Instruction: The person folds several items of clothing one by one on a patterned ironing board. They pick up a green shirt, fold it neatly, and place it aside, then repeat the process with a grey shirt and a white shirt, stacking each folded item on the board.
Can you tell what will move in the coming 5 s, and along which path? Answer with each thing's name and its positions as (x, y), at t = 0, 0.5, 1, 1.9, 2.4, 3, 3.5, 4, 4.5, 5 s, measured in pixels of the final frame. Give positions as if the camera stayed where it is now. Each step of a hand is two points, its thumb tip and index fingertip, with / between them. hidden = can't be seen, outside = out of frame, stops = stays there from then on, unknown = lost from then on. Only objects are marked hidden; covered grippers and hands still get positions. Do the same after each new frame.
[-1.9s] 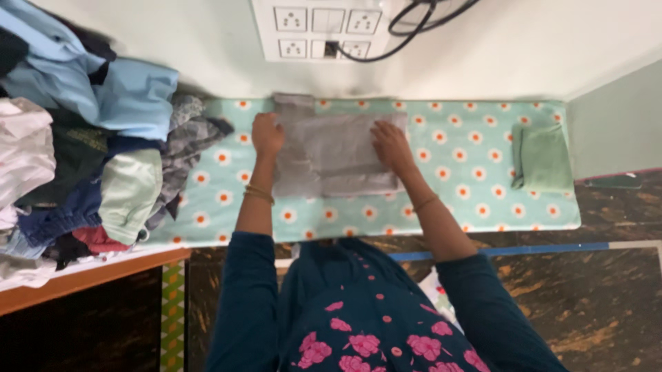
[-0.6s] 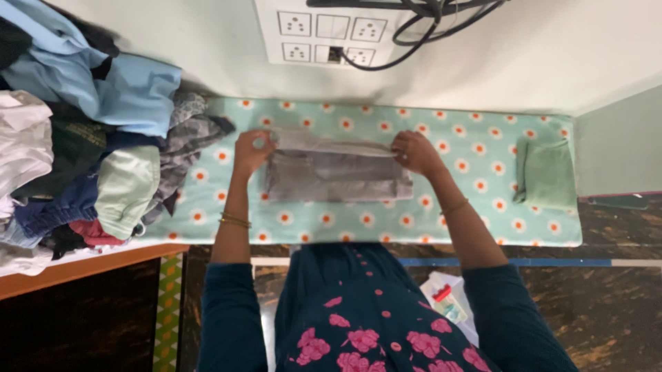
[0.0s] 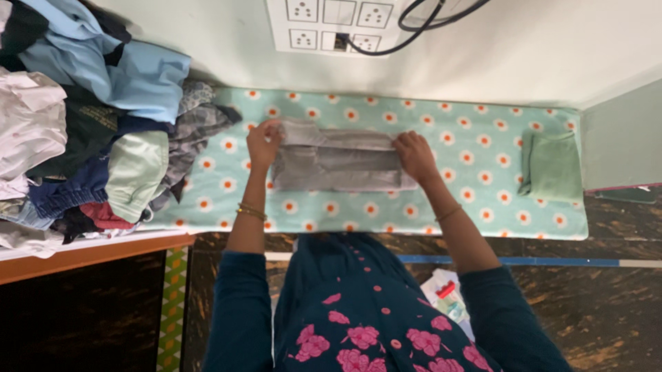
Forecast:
left hand: (282, 136)/(279, 125) (283, 137)/(277, 128) (274, 151)/(285, 149) (327, 154)/(309, 128) (324, 151)/(310, 127) (328, 151)/(319, 126) (335, 155)/(326, 129) (341, 155)/(335, 132) (359, 167)/(359, 150) (368, 173)/(361, 146)
right hand: (399, 151)/(395, 146) (385, 153)/(383, 138) (384, 155)/(384, 139) (358, 163)/(370, 133) (403, 137)/(402, 126) (379, 141)/(385, 119) (357, 161)/(371, 133) (396, 144)/(421, 129) (401, 144)/(423, 148) (402, 138)/(422, 137)

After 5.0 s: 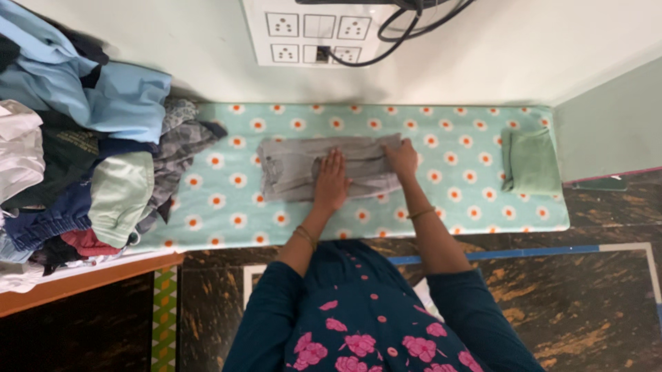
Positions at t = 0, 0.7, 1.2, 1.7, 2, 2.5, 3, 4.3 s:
grey t-shirt: (329, 167) (299, 171) (295, 175) (293, 175) (290, 174) (285, 171) (285, 171) (291, 171)
left hand: (351, 181)/(342, 155) (309, 149)/(323, 152) (289, 160)/(268, 157) (282, 176)/(264, 166) (266, 184)/(251, 167) (253, 186)/(239, 169) (278, 170)/(273, 149) (293, 175)/(280, 151)
right hand: (381, 144)/(400, 142) (320, 140)/(329, 122) (292, 142)/(300, 126) (274, 148)/(278, 137) (281, 144)/(265, 133) (275, 168)/(267, 141) (283, 156)/(284, 136) (293, 169)/(303, 144)

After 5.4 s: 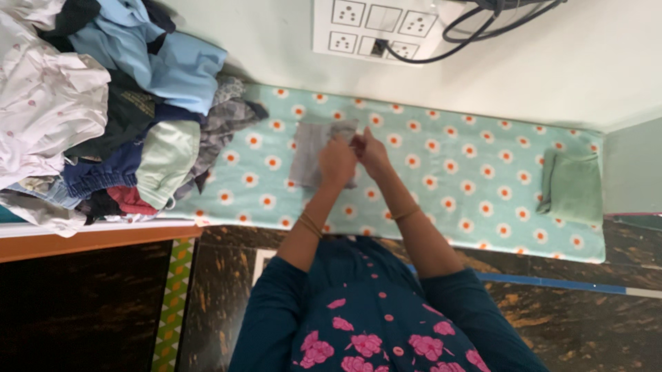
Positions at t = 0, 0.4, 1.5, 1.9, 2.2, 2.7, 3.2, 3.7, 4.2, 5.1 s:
grey t-shirt: (322, 154) (318, 150) (350, 126) (356, 158) stops
left hand: (352, 148)/(340, 143) (339, 144)/(333, 138) (341, 145)/(316, 126) (330, 156)/(312, 157) (333, 166)/(312, 154) (327, 143)/(328, 147) (339, 139)/(336, 131) (343, 143)/(342, 131) (332, 142)/(330, 132) (354, 166)/(347, 139)
right hand: (369, 127)/(350, 138) (352, 144)/(339, 144) (365, 124)/(371, 115) (367, 161)/(378, 131) (364, 169)/(379, 133) (376, 142)/(386, 135) (387, 136)/(380, 140) (387, 138)/(377, 137) (388, 134)/(385, 138) (363, 157)/(375, 132)

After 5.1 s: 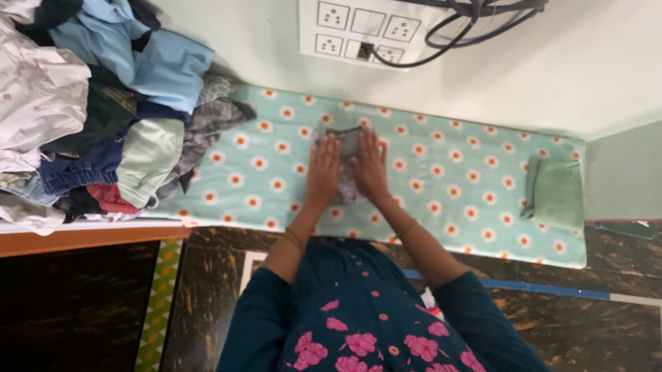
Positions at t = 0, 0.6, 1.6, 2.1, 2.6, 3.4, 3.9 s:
grey t-shirt: (346, 165) (343, 165) (342, 164) (343, 166) (347, 166) (361, 159) (401, 156)
left hand: (342, 169)/(335, 142) (342, 168)/(329, 136) (342, 169)/(327, 138) (322, 157)/(307, 141) (321, 152)/(313, 157) (330, 143)/(327, 142) (375, 138)/(368, 133)
right hand: (352, 160)/(364, 135) (336, 168)/(355, 135) (335, 170)/(353, 135) (361, 155)/(378, 134) (366, 151)/(378, 157) (384, 146)/(388, 143) (430, 146)/(430, 143)

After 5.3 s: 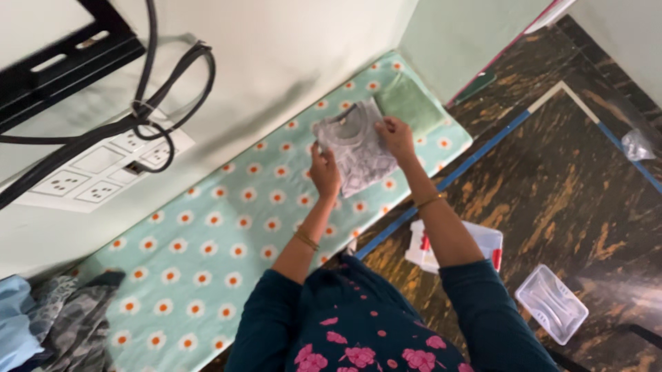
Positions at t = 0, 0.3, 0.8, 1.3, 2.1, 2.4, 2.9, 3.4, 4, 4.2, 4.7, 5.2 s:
grey t-shirt: (357, 147) (383, 129) (402, 110) (400, 109) (400, 110) (407, 105) (397, 101) stops
left hand: (329, 151)/(317, 143) (355, 130)/(343, 121) (373, 115)/(362, 107) (373, 116)/(360, 108) (374, 117)/(354, 111) (407, 111)/(385, 85) (403, 119)/(381, 95) (403, 119)/(380, 95) (401, 119)/(380, 97) (394, 120)/(376, 97) (353, 110)/(334, 91) (311, 118)/(290, 103)
right hand: (376, 125)/(383, 120) (403, 109)/(407, 108) (420, 89)/(422, 90) (416, 86)/(417, 84) (415, 91)/(421, 75) (398, 98)/(405, 73) (396, 104)/(400, 80) (395, 103)/(400, 79) (395, 105)/(399, 81) (394, 106)/(398, 83) (360, 99)/(364, 78) (312, 110)/(313, 89)

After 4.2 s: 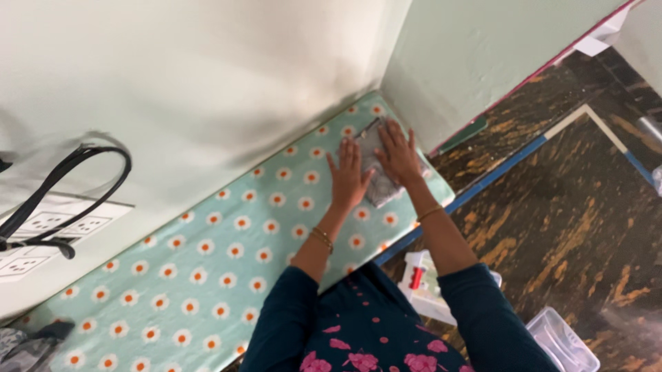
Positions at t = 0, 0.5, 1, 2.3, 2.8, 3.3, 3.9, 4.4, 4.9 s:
left hand: (373, 170)/(355, 144) (325, 162)/(305, 142) (275, 174)/(251, 159) (163, 249)/(139, 246) (109, 298)/(84, 298) (61, 342)/(35, 346) outside outside outside
right hand: (376, 152)/(383, 127) (335, 147)/(340, 126) (278, 164)/(278, 141) (172, 239)/(163, 217) (119, 287)/(105, 266) (66, 334)/(49, 312) outside outside outside

